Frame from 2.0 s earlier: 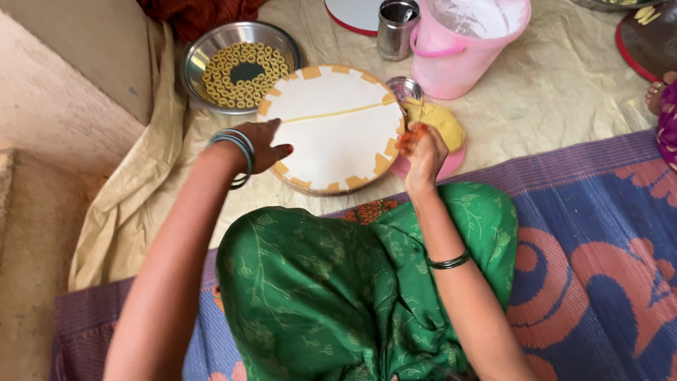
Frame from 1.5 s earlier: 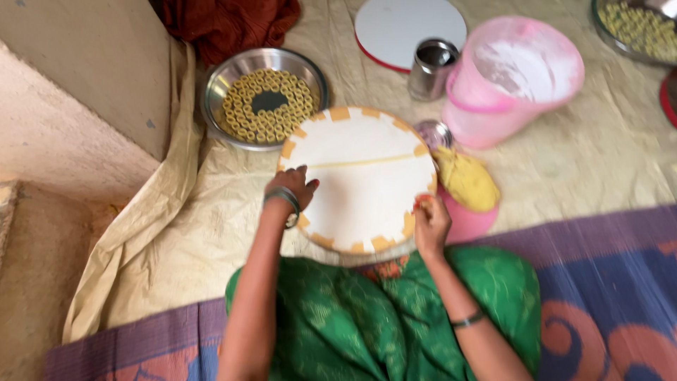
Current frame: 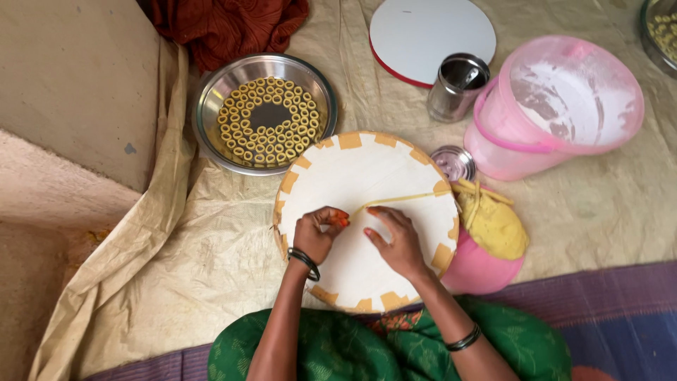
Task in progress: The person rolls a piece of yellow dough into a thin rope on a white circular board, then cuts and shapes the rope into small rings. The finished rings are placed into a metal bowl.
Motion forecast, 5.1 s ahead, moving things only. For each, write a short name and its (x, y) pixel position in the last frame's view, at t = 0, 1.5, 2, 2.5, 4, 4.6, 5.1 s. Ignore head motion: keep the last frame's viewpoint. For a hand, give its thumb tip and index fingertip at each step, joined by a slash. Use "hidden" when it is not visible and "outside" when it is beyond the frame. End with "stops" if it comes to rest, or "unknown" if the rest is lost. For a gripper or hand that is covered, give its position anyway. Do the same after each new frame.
yellow dough ring: hidden hidden (365, 201) (364, 206) (315, 189) stops
left hand: (343, 224)/(347, 217) (356, 204)/(365, 205) (364, 216)/(369, 206) (356, 220)/(365, 211) (308, 204)/(307, 196) (366, 219)/(367, 213) (354, 207)/(356, 198)
right hand: (365, 229)/(368, 209) (366, 217)/(365, 213) (365, 224)/(362, 222) (367, 226)/(365, 224) (372, 220)/(367, 218) (367, 220)/(374, 194) (371, 214)/(371, 207)

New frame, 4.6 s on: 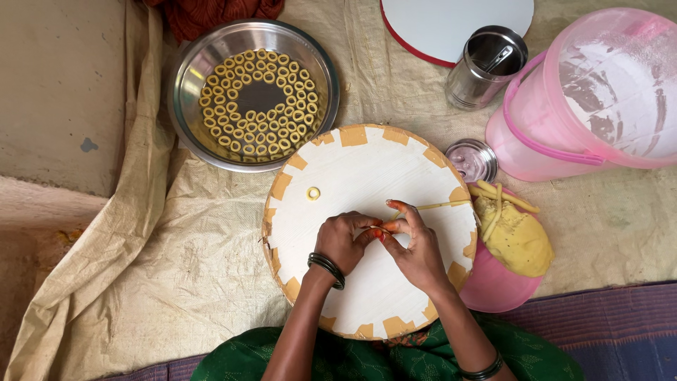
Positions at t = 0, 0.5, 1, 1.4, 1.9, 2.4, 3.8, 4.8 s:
yellow dough rope: (425, 207) (416, 208) (408, 212) (409, 220) (420, 216) stops
yellow dough ring: hidden hidden hidden hidden hidden (377, 220) (343, 197) (298, 195)
left hand: (377, 233)/(378, 225) (363, 220)/(366, 208) (370, 234)/(378, 229) (363, 216)/(373, 213) (373, 223)/(377, 211) (373, 231)/(380, 219) (333, 203)/(342, 206) (287, 209)/(285, 204)
right hand: (379, 235)/(388, 202) (384, 227)/(383, 218) (402, 222)/(398, 212) (392, 221)/(387, 214) (380, 233)/(379, 225) (382, 233)/(378, 229) (384, 231)/(381, 227) (386, 229)/(383, 224)

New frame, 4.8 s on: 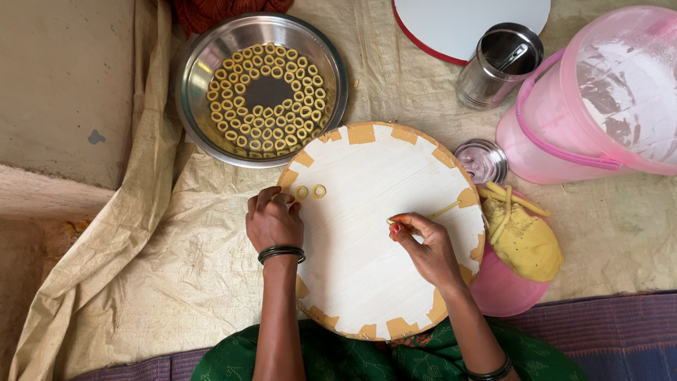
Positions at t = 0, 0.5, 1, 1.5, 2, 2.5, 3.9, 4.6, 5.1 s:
yellow dough rope: (432, 216) (431, 215) (399, 225) (404, 222) (393, 230) (395, 234) (393, 223) stops
yellow dough ring: hidden hidden hidden hidden hidden (388, 221) (355, 198) (333, 187) (334, 186)
left hand: (292, 207)/(290, 201) (382, 235)/(389, 218) (376, 221)/(377, 215) (375, 219)/(387, 217) (384, 223)/(395, 217) (384, 235)/(392, 222) (354, 206)/(356, 206) (329, 192)/(332, 184) (387, 229)/(395, 210)
right hand: (392, 229)/(388, 223) (392, 231)/(397, 203) (394, 228)/(394, 219) (394, 232)/(397, 216) (389, 239)/(386, 229) (390, 241)/(388, 234) (394, 233)/(390, 226) (393, 231)/(388, 224) (395, 234)/(400, 207)

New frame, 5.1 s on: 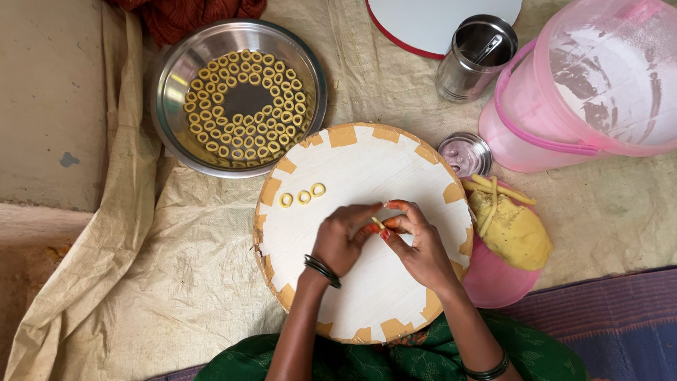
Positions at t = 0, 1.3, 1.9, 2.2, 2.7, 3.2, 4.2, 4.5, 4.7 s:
yellow dough ring: hidden hidden (383, 217) (382, 223) (368, 207) (355, 212) (347, 207) (338, 204) (318, 191)
left hand: (375, 230)/(381, 209) (372, 218)/(382, 219) (382, 231)/(388, 217) (378, 234)/(384, 224) (367, 214)/(374, 210) (349, 211)/(355, 212) (337, 205)/(349, 206) (332, 202)/(337, 198) (315, 199)/(320, 195)
right hand: (383, 233)/(386, 206) (382, 231)/(381, 222) (386, 237)/(381, 230) (386, 241)/(384, 235) (395, 230)/(391, 225) (391, 232)/(385, 226) stops

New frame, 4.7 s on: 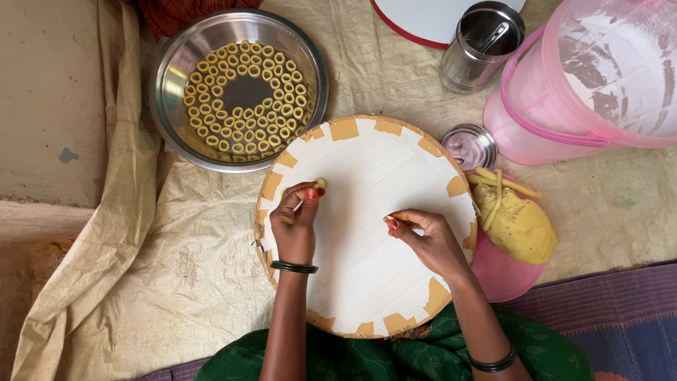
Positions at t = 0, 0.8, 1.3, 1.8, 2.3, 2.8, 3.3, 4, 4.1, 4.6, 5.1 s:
yellow dough ring: (318, 185) (349, 201) (340, 204) (330, 207) stops
yellow dough ring: hidden hidden hidden hidden hidden hidden hidden (386, 210) (387, 211) (379, 207) (371, 210)
left hand: (316, 193)/(321, 189) (352, 214)/(349, 203) (332, 212)/(332, 209) (364, 222)/(372, 204) (381, 227)/(386, 218) (376, 228)/(379, 215) (376, 218)/(387, 208) (386, 224)/(391, 206) (387, 224)/(392, 208) (379, 218)/(387, 207) (361, 206)/(376, 203)
right hand: (391, 227)/(387, 220) (395, 224)/(384, 209) (393, 225)/(387, 208) (393, 225)/(391, 202) (388, 232)/(389, 206) (400, 217)/(398, 208) (391, 222)/(391, 212) (394, 230)/(387, 219) stops

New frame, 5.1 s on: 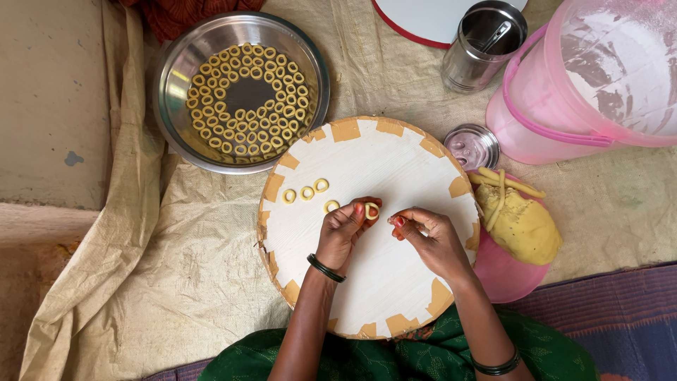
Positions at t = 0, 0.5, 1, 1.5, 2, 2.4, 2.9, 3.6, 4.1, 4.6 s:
yellow dough ring: (371, 211) (388, 217) (378, 213) (375, 215) (371, 209) (369, 210) (370, 216) (375, 217) (372, 211) (372, 217)
left hand: (361, 207)/(376, 203) (381, 220)/(393, 217) (376, 218)/(382, 216) (365, 213)/(376, 208) (371, 222)/(373, 210) (371, 219)/(373, 216) (363, 207)/(378, 210) (367, 211)/(378, 209) (374, 219)/(379, 216) (367, 209)/(378, 208)
right hand: (396, 222)/(390, 222) (392, 220)/(396, 208) (397, 221)/(396, 213) (398, 220)/(397, 214) (398, 223)/(394, 215) stops

